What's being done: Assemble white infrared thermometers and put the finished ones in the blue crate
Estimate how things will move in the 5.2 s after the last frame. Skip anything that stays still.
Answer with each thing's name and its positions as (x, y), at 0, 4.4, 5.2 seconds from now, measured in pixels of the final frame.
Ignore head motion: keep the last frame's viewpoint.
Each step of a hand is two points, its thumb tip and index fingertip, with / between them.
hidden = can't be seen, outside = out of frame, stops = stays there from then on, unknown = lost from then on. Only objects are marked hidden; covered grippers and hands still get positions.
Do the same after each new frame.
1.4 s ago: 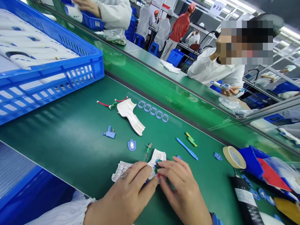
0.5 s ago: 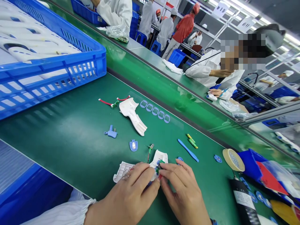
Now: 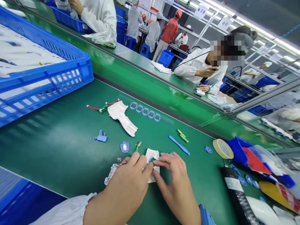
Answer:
white thermometer housing half: (151, 161) (153, 166) (153, 167)
black electric screwdriver: (238, 197) outside (239, 180)
left hand: (143, 172)/(150, 169) (153, 180)/(152, 166) (154, 180)/(154, 170)
right hand: (157, 169)/(157, 162) outside (282, 183)/(254, 174)

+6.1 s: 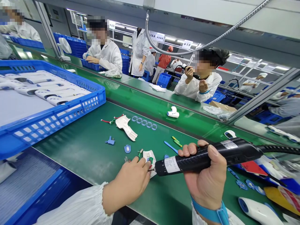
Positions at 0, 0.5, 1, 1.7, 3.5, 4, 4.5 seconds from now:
white thermometer housing half: (150, 162) (150, 162) (150, 167) (149, 167) (159, 158) stops
black electric screwdriver: (206, 157) (206, 155) (192, 145) (186, 143) (262, 146) (254, 144) outside
left hand: (147, 171)/(150, 165) (149, 173)/(150, 165) (150, 177)/(150, 163) (150, 178)/(150, 165) unknown
right hand: (210, 145)/(202, 145) (207, 144)/(200, 144) (179, 140)/(182, 137) (172, 138)/(176, 134) (262, 135)/(262, 139) (257, 134)/(252, 136) outside

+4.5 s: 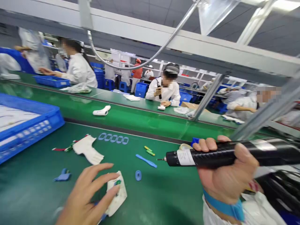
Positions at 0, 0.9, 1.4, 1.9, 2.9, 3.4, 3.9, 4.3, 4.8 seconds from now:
white thermometer housing half: (116, 193) (104, 195) (115, 196) (114, 196) (116, 196) (113, 199) (115, 195) (90, 216) (136, 213)
black electric screwdriver: (227, 154) (152, 203) (131, 169) (126, 168) (114, 167) (171, 207) (187, 197) (186, 201) (186, 201)
green circuit board with wires and sensor: (118, 184) (117, 187) (116, 188) (116, 189) (117, 189) (115, 190) (116, 188) (112, 188) (107, 189)
right hand: (236, 143)/(222, 142) (156, 197)/(154, 172) (121, 166)/(127, 157) (115, 167)/(122, 158) (98, 174)/(106, 171) (158, 206)/(159, 191) (186, 203)/(176, 194) (108, 178)/(110, 188) (116, 173)/(117, 164)

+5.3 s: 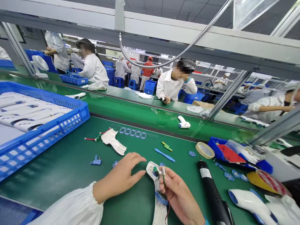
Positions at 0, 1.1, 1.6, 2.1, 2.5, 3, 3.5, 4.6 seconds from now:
white thermometer housing half: (159, 194) (159, 194) (159, 194) (159, 194) (159, 194) (167, 197) (167, 197) (166, 194)
blue oval sensor cap: hidden (161, 164) (158, 166) (159, 169) (159, 171) (160, 173) (152, 174) (152, 175)
green circuit board with wires and sensor: (156, 171) (163, 188) (160, 175) (158, 177) (160, 180) (160, 179) (157, 177) (156, 177)
left hand: (143, 170)/(147, 161) (164, 167)/(164, 163) (158, 171)/(160, 162) (152, 175)/(159, 162) (150, 176)/(153, 154) (157, 186)/(157, 173) (157, 187)/(157, 169) (155, 188)/(157, 169)
right hand: (166, 175)/(160, 167) (171, 175)/(166, 172) (163, 177)/(157, 172) (162, 174)/(155, 173) (166, 173)/(163, 176) (165, 174)/(164, 180) (158, 173)/(156, 176) (159, 175)/(158, 179)

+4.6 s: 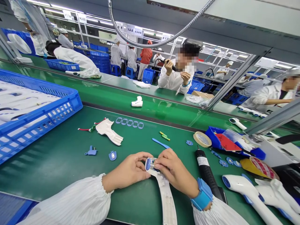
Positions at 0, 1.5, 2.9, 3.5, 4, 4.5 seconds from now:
white thermometer housing half: (162, 182) (162, 181) (157, 188) (150, 159) (146, 166) (146, 170)
blue oval sensor cap: (148, 164) (148, 162) (168, 174) (166, 164) (158, 161) (154, 162)
green circuit board with wires and sensor: (153, 166) (153, 164) (161, 174) (159, 163) (154, 166) (145, 173)
left hand: (151, 177)/(154, 158) (154, 168)/(153, 157) (154, 167)/(153, 164) (155, 159)/(157, 151) (153, 158)/(156, 157) (150, 160)/(156, 156)
right hand: (156, 164)/(154, 168) (155, 163)/(154, 169) (163, 179)/(161, 167) (165, 165)/(162, 159) (163, 169)/(158, 161) (159, 170)/(153, 161)

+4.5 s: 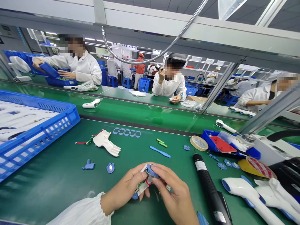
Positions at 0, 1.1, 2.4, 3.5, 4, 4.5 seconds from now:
white thermometer housing half: (143, 180) (148, 177) (147, 174) stops
blue oval sensor cap: (151, 171) (146, 166) (145, 164) stops
green circuit board with wires and sensor: (143, 183) (137, 177) stops
left hand: (148, 169)/(154, 165) (146, 158)/(150, 163) (146, 159)/(147, 162) (147, 162)/(147, 161) (147, 161)/(147, 163) (146, 159)/(147, 162)
right hand: (157, 179)/(150, 169) (155, 181)/(156, 173) (163, 174)/(161, 177) (161, 172)/(159, 173) stops

